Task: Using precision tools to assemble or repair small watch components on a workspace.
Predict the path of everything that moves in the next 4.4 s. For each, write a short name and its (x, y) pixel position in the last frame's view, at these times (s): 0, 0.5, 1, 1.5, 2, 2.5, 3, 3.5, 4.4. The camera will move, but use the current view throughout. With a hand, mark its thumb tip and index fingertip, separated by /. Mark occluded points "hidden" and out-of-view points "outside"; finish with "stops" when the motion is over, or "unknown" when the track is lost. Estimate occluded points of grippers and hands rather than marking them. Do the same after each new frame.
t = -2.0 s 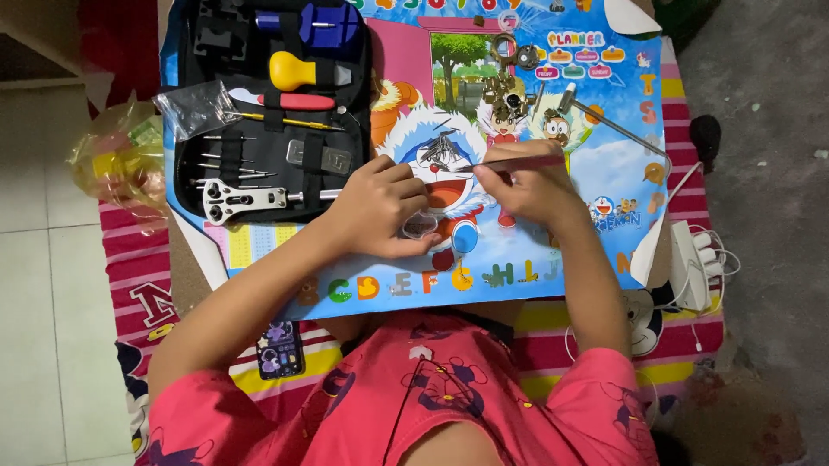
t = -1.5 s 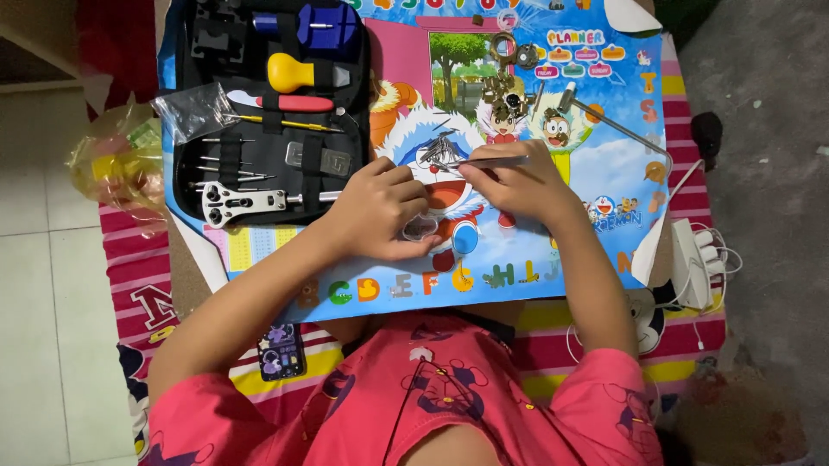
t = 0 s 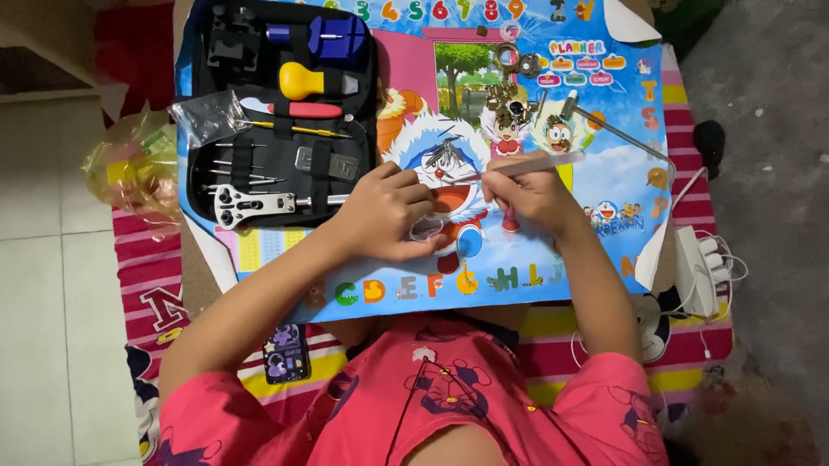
metal tweezers: (528, 166) (506, 193) (503, 170) (479, 189) (513, 204) (511, 186) (499, 185) (499, 186) (494, 203)
small clear plastic container: (426, 228) (426, 227) (414, 204) (405, 185) (408, 192) stops
left hand: (445, 237)/(424, 216) (447, 237)/(426, 218) (434, 206)/(407, 198) (429, 184)/(400, 177) (429, 195)/(399, 183) stops
right hand: (484, 173)/(490, 206) (467, 206)/(483, 234) (470, 179)/(493, 203) (454, 182)/(470, 201) (471, 194)/(482, 227) (477, 168)/(499, 198) (470, 176)/(494, 195) (470, 179)/(492, 192) (456, 197)/(468, 215)

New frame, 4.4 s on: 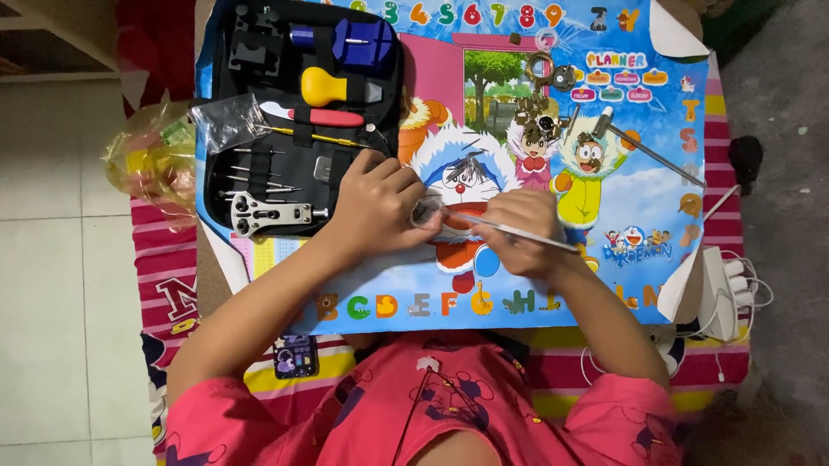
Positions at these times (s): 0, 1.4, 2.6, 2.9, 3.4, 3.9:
metal tweezers: (513, 232) (521, 231) (523, 192) (525, 187) (566, 193) (529, 240)
small clear plastic container: (426, 211) (430, 230) stops
left hand: (446, 220)/(419, 198) (451, 239)/(428, 214) (457, 274)/(463, 182) (404, 238)/(448, 147) (354, 171)/(421, 116) (371, 154)/(429, 117)
right hand: (473, 223)/(484, 240) (480, 227)/(498, 255) (496, 180)/(530, 206) (502, 177)/(525, 202) (528, 182)/(535, 220) (485, 239)/(496, 261)

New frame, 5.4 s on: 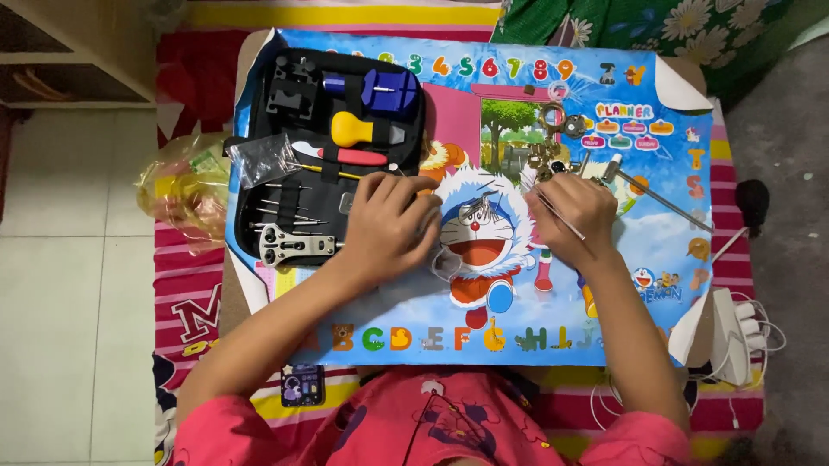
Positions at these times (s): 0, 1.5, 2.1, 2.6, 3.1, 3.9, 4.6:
metal tweezers: (558, 215) (550, 225) (539, 224) (552, 229) (556, 226) (561, 199) (546, 181)
open black watch tool case: (330, 155) (333, 159) (330, 158) (337, 152) (356, 133) (363, 107) (367, 122)
left hand: (440, 216)/(438, 204) (363, 177)/(360, 162) (188, 111)/(159, 186) (243, 195)/(229, 189) (241, 99)/(244, 89) (313, 6)/outside (420, 278)/(442, 218)
right hand: (525, 188)/(541, 204) (526, 197)/(540, 209) (521, 203)/(536, 212) (528, 202)/(547, 215) (539, 202)/(555, 211) (526, 186)/(525, 194) (514, 178)/(537, 202)

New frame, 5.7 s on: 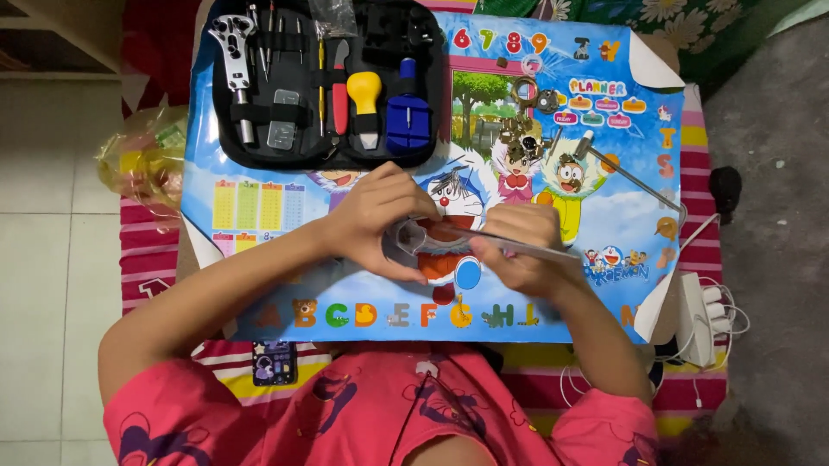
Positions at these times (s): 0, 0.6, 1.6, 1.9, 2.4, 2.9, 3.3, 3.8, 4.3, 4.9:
metal tweezers: (516, 243) (552, 229) (549, 244) (544, 256) (521, 210) (502, 208) (510, 203) (477, 264) (521, 205) (501, 220)
left hand: (430, 289)/(439, 224) (255, 125)/(323, 86) (160, 93)/(168, 56) (230, 143)/(254, 87) (411, 268)/(409, 212) (412, 259)/(409, 218) (411, 259)/(407, 224) (411, 265)/(405, 233) (423, 263)/(415, 223) (416, 271)/(410, 239)
right hand: (470, 234)/(500, 259) (517, 211)/(538, 234) (514, 227)/(538, 236) (506, 233)/(532, 242) (495, 200)/(523, 224) (481, 193)/(502, 219) (491, 184)/(503, 220) (442, 250)/(470, 278) (492, 191)/(515, 227) (473, 202)/(503, 225)

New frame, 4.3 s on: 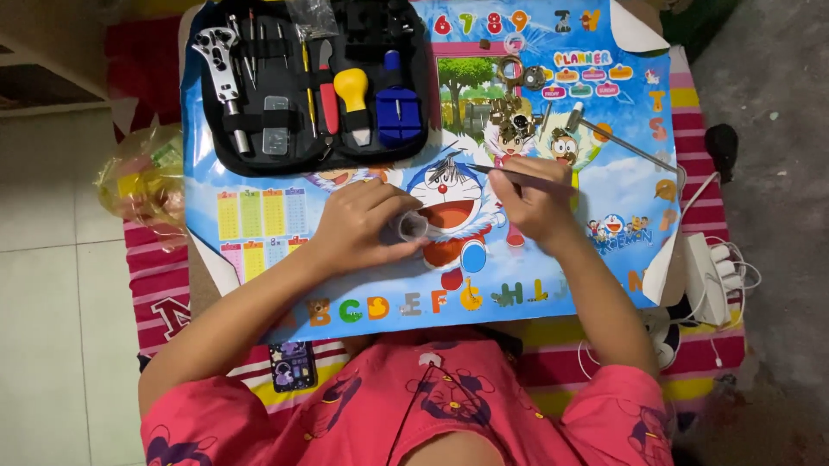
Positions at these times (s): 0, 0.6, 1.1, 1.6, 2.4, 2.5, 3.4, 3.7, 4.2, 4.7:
metal tweezers: (521, 179) (503, 196) (497, 199) (530, 171) (492, 233) (489, 231) (487, 252) (522, 220) (489, 195) (494, 192)
left hand: (430, 246)/(417, 208) (424, 255)/(414, 224) (423, 252)/(413, 223) (424, 259)/(412, 229) (427, 258)/(411, 226) stops
right hand: (490, 168)/(517, 202) (472, 182)/(505, 201) (478, 181)/(501, 204) (500, 165)/(504, 199) (453, 232)/(471, 267) (449, 232)/(467, 266) (446, 246)/(480, 259) (491, 209)/(511, 223) (472, 185)/(494, 204) (474, 176)/(492, 202)

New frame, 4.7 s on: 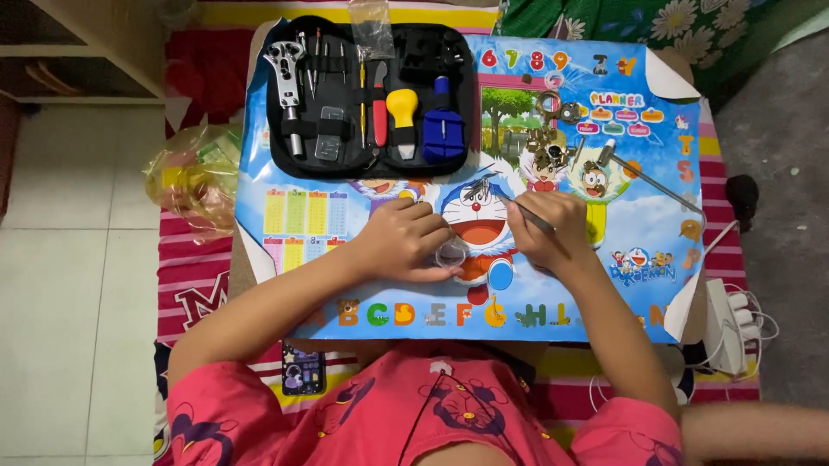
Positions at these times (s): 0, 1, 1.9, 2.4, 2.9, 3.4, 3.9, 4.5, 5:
metal tweezers: (527, 215) (490, 260) (496, 262) (531, 259) (528, 217) (516, 210) (514, 216) (514, 218) (533, 235)
small clear plastic container: (449, 254) (437, 252) (445, 258) (438, 253) (431, 249) (437, 251) stops
left hand: (458, 274)/(448, 237) (451, 268)/(444, 244) (449, 251)/(437, 255) (437, 252)/(434, 252) (446, 257)/(442, 243) (454, 263)/(447, 243) stops
right hand: (510, 198)/(524, 225) (479, 251)/(487, 272) (484, 251)/(498, 271) (508, 242)/(525, 267) (511, 202)/(531, 227) (498, 197)/(519, 223) (498, 201)/(518, 223) (499, 201)/(515, 224) (511, 220)/(524, 244)

